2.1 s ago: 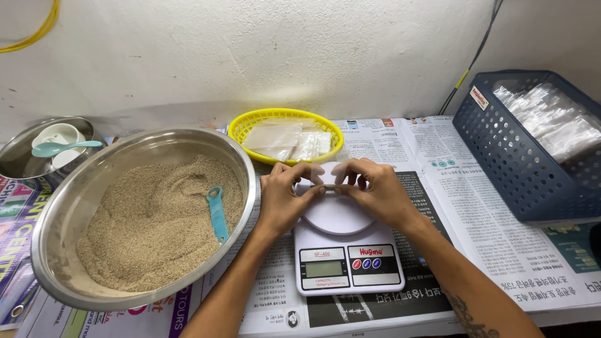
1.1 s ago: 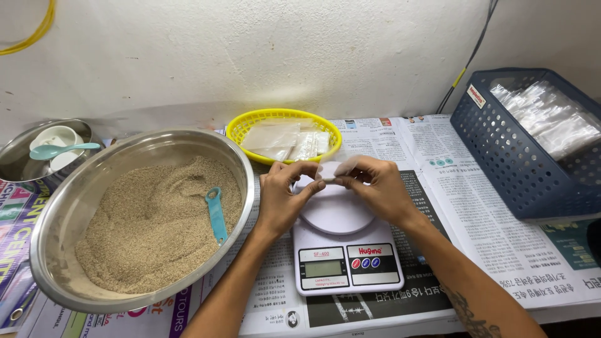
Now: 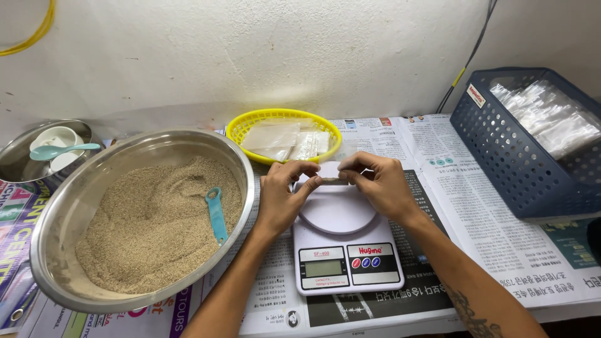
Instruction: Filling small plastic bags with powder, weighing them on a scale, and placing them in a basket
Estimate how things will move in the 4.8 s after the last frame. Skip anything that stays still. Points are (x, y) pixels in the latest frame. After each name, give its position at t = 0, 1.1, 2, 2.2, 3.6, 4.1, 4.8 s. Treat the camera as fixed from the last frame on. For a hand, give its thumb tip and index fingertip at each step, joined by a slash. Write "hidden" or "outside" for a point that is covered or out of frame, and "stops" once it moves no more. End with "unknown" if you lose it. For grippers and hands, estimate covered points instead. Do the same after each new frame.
small clear plastic bag of powder: (332, 173) (327, 173) (444, 153) (539, 120) (552, 142) (562, 138) (546, 139)
left hand: (324, 177)/(318, 168) (322, 178)/(316, 180) (418, 161)/(417, 160) (481, 125)/(473, 129) (519, 159)/(507, 147) (520, 149)/(522, 144) (550, 118)/(552, 107)
right hand: (339, 173)/(337, 169) (331, 171)/(331, 169) (459, 154)/(457, 159) (551, 111)/(551, 122) (582, 127)/(573, 127) (547, 163)/(548, 170) (551, 141)/(553, 149)

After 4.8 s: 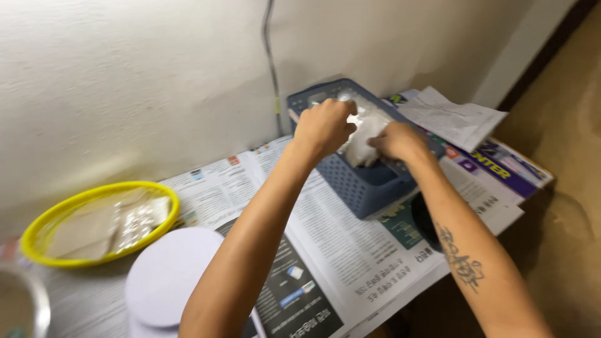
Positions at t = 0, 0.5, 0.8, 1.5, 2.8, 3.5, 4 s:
small clear plastic bag of powder: hidden hidden hidden (80, 241) (129, 266) (121, 283) (123, 279)
left hand: (352, 127)/(351, 115) (190, 221)/(191, 205) (141, 267)/(146, 255) (84, 311)/(92, 309) (116, 259)/(115, 268) (115, 275)/(110, 274) (135, 281)/(112, 261)
right hand: (368, 141)/(375, 145) (345, 107)/(359, 131) (177, 205)/(172, 203) (99, 237)/(94, 232) (133, 261)/(142, 250) (119, 275)/(131, 271) (123, 269)/(120, 268)

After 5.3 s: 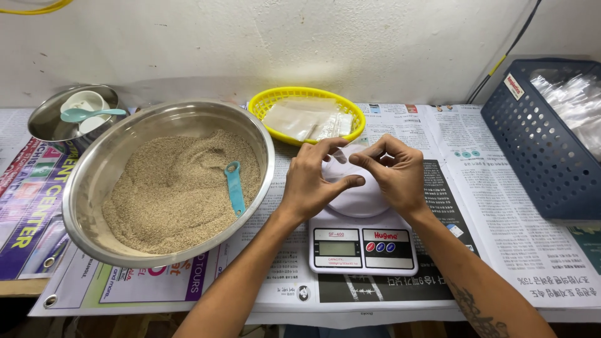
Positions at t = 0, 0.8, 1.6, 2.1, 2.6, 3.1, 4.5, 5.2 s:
small clear plastic bag of powder: (342, 165) (346, 156) (311, 150) (160, 128) (143, 126) (125, 126) (102, 122) (110, 123)
blue plastic measuring scoop: (235, 187) (235, 187) (235, 187) (234, 188) (240, 176) (190, 154) (152, 141) (163, 158)
left hand: (366, 179)/(347, 142) (355, 171)/(345, 148) (334, 166)/(328, 156) (156, 135)/(149, 127) (144, 135)/(126, 110) (131, 136)/(107, 110) (112, 133)/(86, 114) (118, 137)/(94, 117)
right hand: (348, 156)/(361, 158) (355, 150)/(366, 136) (336, 119)/(334, 122) (244, 174)/(250, 169) (231, 161)/(238, 157) (209, 147)/(194, 144) (167, 132)/(157, 129) (177, 139)/(174, 136)

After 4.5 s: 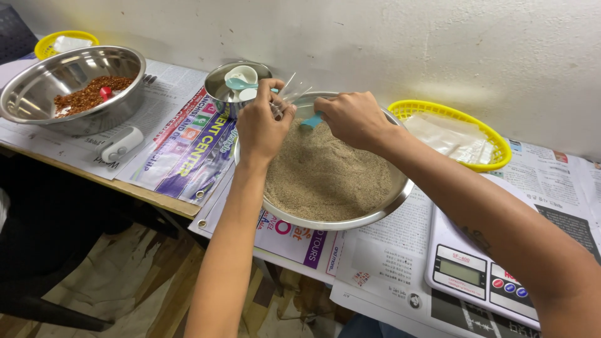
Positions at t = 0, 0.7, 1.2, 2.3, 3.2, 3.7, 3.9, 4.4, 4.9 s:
small clear plastic bag of powder: (289, 96) (290, 97) (304, 111) (286, 107) (299, 113) (299, 118) (301, 115) (300, 119) (387, 132)
blue plastic measuring scoop: (314, 121) (319, 137) (373, 103) (359, 103) (319, 132) (350, 93) (337, 88) (361, 125) (365, 186)
left hand: (291, 107)/(282, 87) (291, 111)/(282, 90) (309, 128)/(302, 118) (289, 86)/(303, 102) (306, 131)/(294, 128) (308, 136)/(299, 131) (318, 138)/(305, 139) (311, 111)/(310, 131) (389, 105)/(412, 117)
right hand: (327, 116)/(319, 112) (337, 125)/(331, 122) (408, 99)/(398, 94) (381, 95)/(374, 89) (335, 122)/(332, 117) (378, 84)/(373, 81) (366, 77)/(360, 76) (384, 118)/(375, 115) (423, 158)/(422, 149)

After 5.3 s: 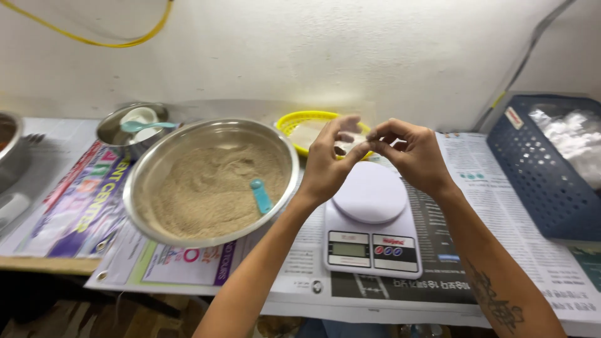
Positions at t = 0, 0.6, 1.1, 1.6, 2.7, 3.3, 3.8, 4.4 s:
small clear plastic bag of powder: (356, 130) (365, 162) (370, 174) stops
left hand: (372, 145)/(359, 118) (360, 172)/(358, 160) (366, 182)/(364, 168) (367, 181)/(363, 178) stops
right hand: (369, 145)/(369, 138) (371, 176)/(374, 158) (373, 187)/(375, 169) (371, 181)/(373, 178) (371, 181)/(377, 174) (396, 253)/(392, 237) (375, 275)/(378, 250) (379, 251)/(378, 242)

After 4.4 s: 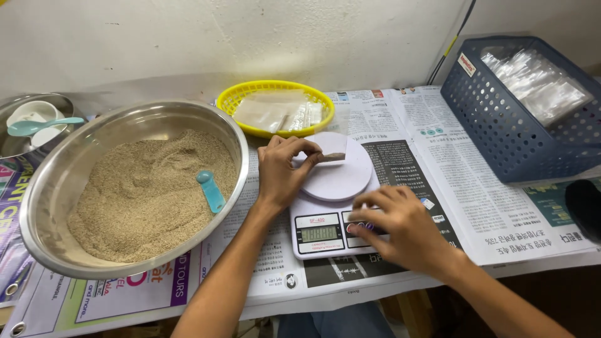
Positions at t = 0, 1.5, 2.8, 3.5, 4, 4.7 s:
small clear plastic bag of powder: (331, 144) (328, 142) (324, 132) (325, 133) (326, 135) (317, 138)
right hand: (351, 229)/(349, 220) (324, 159)/(327, 156) (376, 243)/(367, 223) (357, 248)/(352, 225) (363, 243)/(349, 227) (321, 145)/(321, 140)

